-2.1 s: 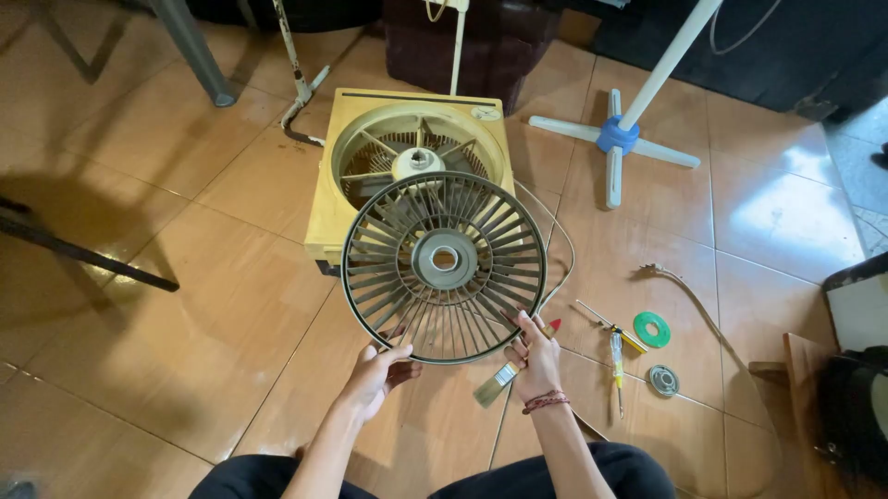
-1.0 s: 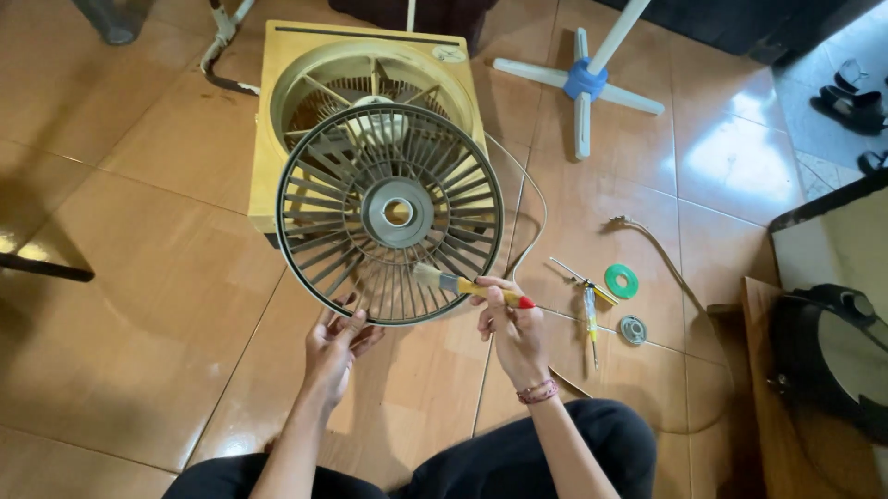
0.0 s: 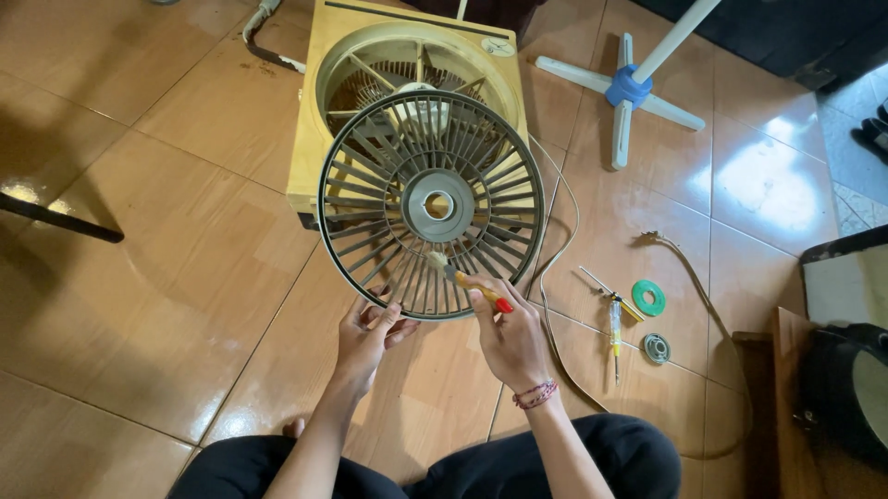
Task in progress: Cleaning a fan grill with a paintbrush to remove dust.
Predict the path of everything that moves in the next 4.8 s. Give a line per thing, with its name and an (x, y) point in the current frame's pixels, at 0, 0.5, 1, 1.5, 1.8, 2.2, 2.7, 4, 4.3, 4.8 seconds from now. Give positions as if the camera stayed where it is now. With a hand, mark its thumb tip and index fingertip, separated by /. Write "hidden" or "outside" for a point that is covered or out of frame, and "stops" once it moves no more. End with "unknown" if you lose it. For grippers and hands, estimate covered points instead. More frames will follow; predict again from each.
paintbrush with red-tipped yellow handle: (469, 283) (465, 280) (462, 280) (472, 253) (473, 252) (459, 253) (430, 271) (400, 295) (399, 297) (447, 254)
left hand: (392, 306)/(384, 288) (395, 306)/(383, 287) (397, 307)/(385, 287) (398, 305)/(385, 286) (399, 306)/(386, 288) (400, 305)/(385, 286) (393, 305)/(388, 287) (397, 306)/(389, 290) (398, 305)/(386, 292) (394, 306)/(364, 281)
right hand: (474, 292)/(462, 286) (471, 287)/(458, 284) (481, 272)/(464, 287) (488, 233)/(470, 254) (490, 231)/(472, 251) (472, 241)/(457, 269) (441, 269)/(427, 274) (414, 306)/(400, 296) (412, 307)/(399, 297) (456, 267)/(447, 251)

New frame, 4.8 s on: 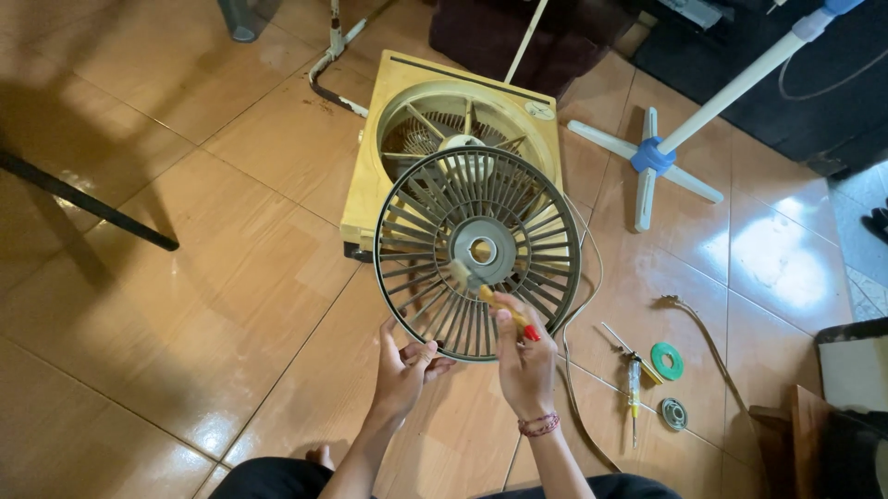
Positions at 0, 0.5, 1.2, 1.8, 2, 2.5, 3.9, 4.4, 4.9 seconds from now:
paintbrush with red-tipped yellow handle: (494, 299) (502, 289) (500, 285) (501, 289) (515, 294) (519, 299) (519, 301) (516, 301) (524, 293)
right hand: (503, 312)/(493, 297) (525, 280)/(499, 300) (505, 281)/(494, 283) (509, 288)/(498, 297) (522, 284)/(510, 292) (539, 286)/(517, 302) (529, 294)/(519, 304) (529, 298)/(520, 299) (535, 295)/(527, 290)

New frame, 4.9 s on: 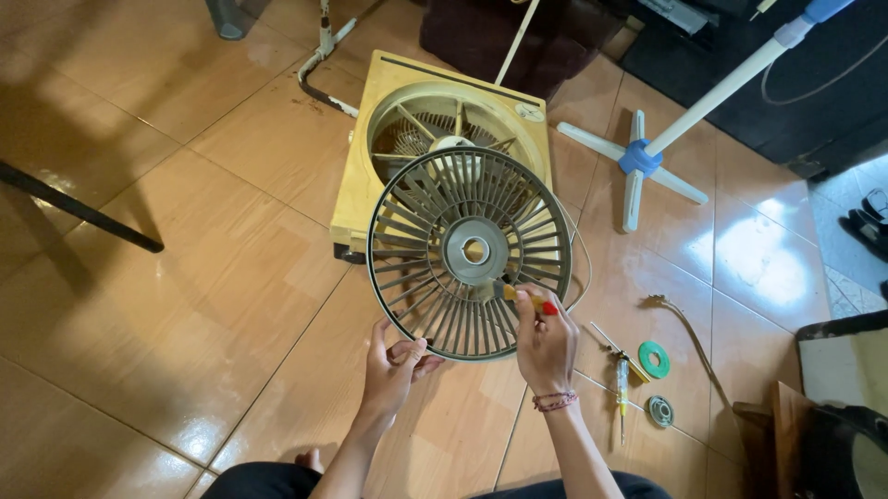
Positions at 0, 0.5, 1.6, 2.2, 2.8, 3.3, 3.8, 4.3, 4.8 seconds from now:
round grey fan grill: (469, 252) (469, 252) (470, 252) (471, 253) (470, 253) (471, 253) (470, 254) (464, 251) (448, 241)
paintbrush with red-tipped yellow handle: (513, 294) (542, 288) (551, 328) (553, 321) (567, 311) (558, 307) (543, 308) (517, 286) (423, 245)
left hand: (422, 341)/(395, 316) (422, 341)/(397, 317) (419, 339)/(398, 317) (419, 336)/(398, 315) (418, 335)/(394, 314) (419, 337)/(398, 316) (418, 335)/(400, 318) (408, 333)/(389, 317) (397, 329)/(382, 314)
right hand: (524, 295)/(517, 291) (548, 297)/(541, 288) (558, 327)/(550, 331) (563, 327)/(553, 322) (581, 320)/(570, 311) (570, 319)/(561, 307) (552, 323)/(547, 311) (533, 300)/(521, 290) (428, 255)/(422, 244)

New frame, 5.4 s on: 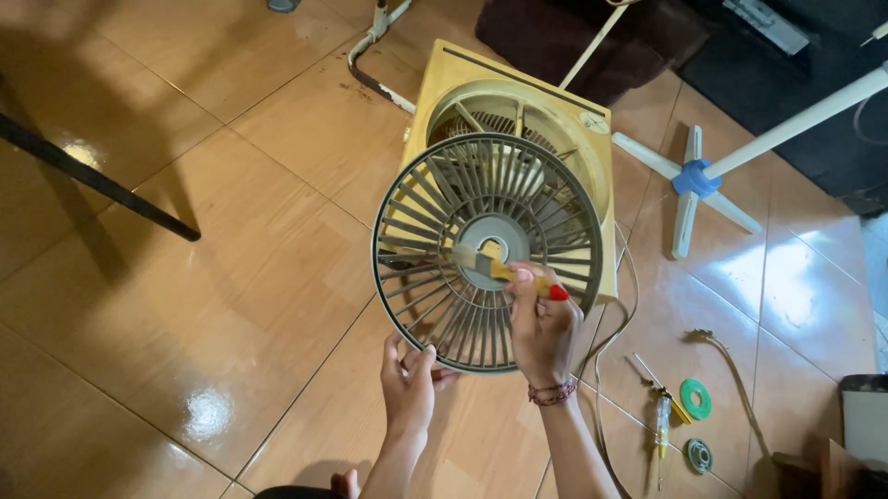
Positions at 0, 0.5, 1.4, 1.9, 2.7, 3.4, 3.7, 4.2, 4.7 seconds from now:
round grey fan grill: (487, 252) (461, 246) stops
paintbrush with red-tipped yellow handle: (506, 272) (476, 255) (523, 248) (530, 257) (524, 250) (483, 255) (494, 247) (515, 244) (514, 247)
left hand: (430, 348)/(414, 333) (405, 349)/(390, 327) (405, 346)/(391, 327) stops
right hand: (527, 272)/(511, 266) (484, 267)/(473, 251) (530, 248)/(522, 258) (537, 247)/(535, 282) (528, 242)/(525, 276) (500, 249)/(476, 259) (509, 242)/(501, 272) (514, 236)/(510, 255) (525, 232)/(524, 271)

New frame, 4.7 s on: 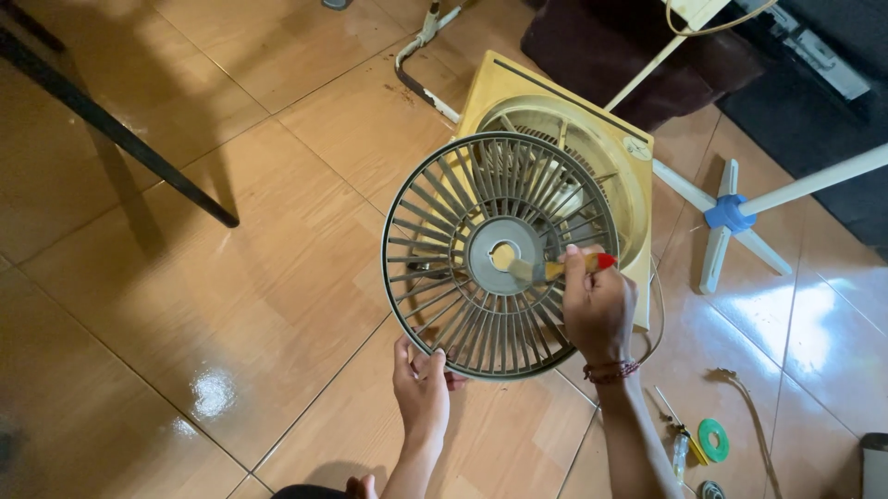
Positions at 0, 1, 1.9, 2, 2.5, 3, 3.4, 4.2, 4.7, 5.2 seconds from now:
paintbrush with red-tipped yellow handle: (558, 269) (544, 242) (535, 252) (519, 269) (563, 274) (590, 273) (573, 269) (639, 253) (616, 260) (634, 267)
right hand: (571, 255)/(566, 294) (555, 252)/(542, 243) (544, 256)/(526, 257) (531, 262)/(522, 303) (572, 262)/(562, 296) (601, 267)/(587, 311) (583, 273)/(569, 270) (653, 261)/(625, 276) (641, 263)/(614, 263) (664, 268)/(625, 284)

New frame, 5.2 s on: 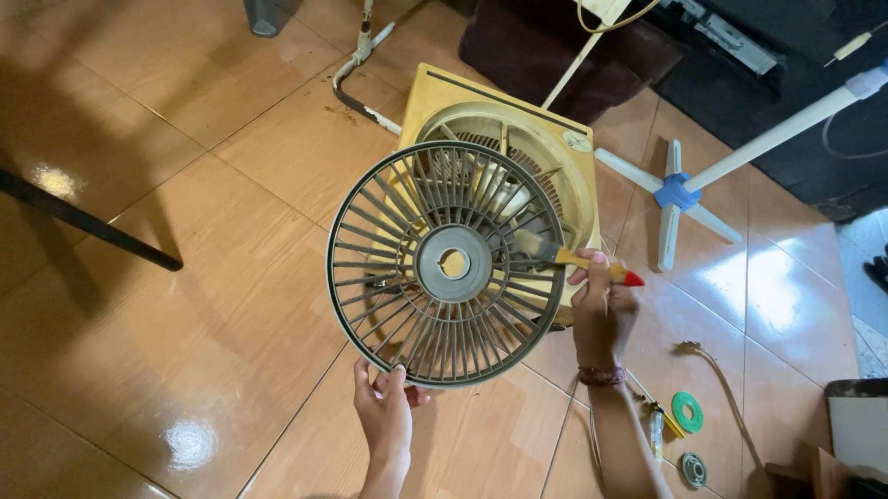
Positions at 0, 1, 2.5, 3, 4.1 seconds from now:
paintbrush with red-tipped yellow handle: (574, 259) (570, 283) (560, 347) (544, 361) (545, 379)
left hand: (397, 370)/(388, 356) (397, 369)/(385, 353) (393, 374)/(386, 360) (393, 383)/(371, 354) (396, 382)/(356, 357)
right hand: (601, 257)/(568, 276) (588, 280)/(561, 291) (562, 345)/(550, 346) (549, 377)/(533, 356) (546, 383)/(533, 366)

